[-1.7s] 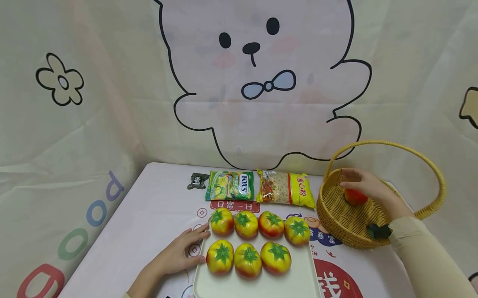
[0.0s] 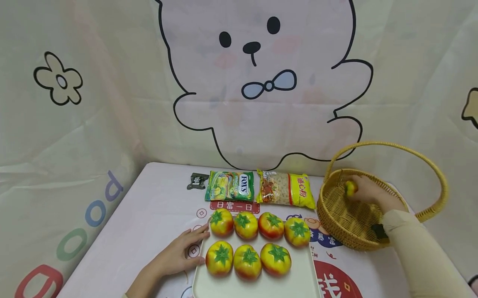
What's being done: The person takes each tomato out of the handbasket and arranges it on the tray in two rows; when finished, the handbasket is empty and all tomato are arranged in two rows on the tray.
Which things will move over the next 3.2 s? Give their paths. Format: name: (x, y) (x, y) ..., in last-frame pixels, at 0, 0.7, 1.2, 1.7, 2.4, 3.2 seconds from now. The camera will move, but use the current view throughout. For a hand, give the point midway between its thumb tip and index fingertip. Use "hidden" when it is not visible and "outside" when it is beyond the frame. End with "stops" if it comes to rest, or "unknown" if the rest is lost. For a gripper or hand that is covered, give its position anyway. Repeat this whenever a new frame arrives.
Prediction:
yellow-red tomato: (354, 190) (345, 189) (335, 206) (324, 237) (310, 259) (305, 265)
right hand: (353, 189) (348, 186) (339, 206) (331, 235) (316, 256) (310, 262)

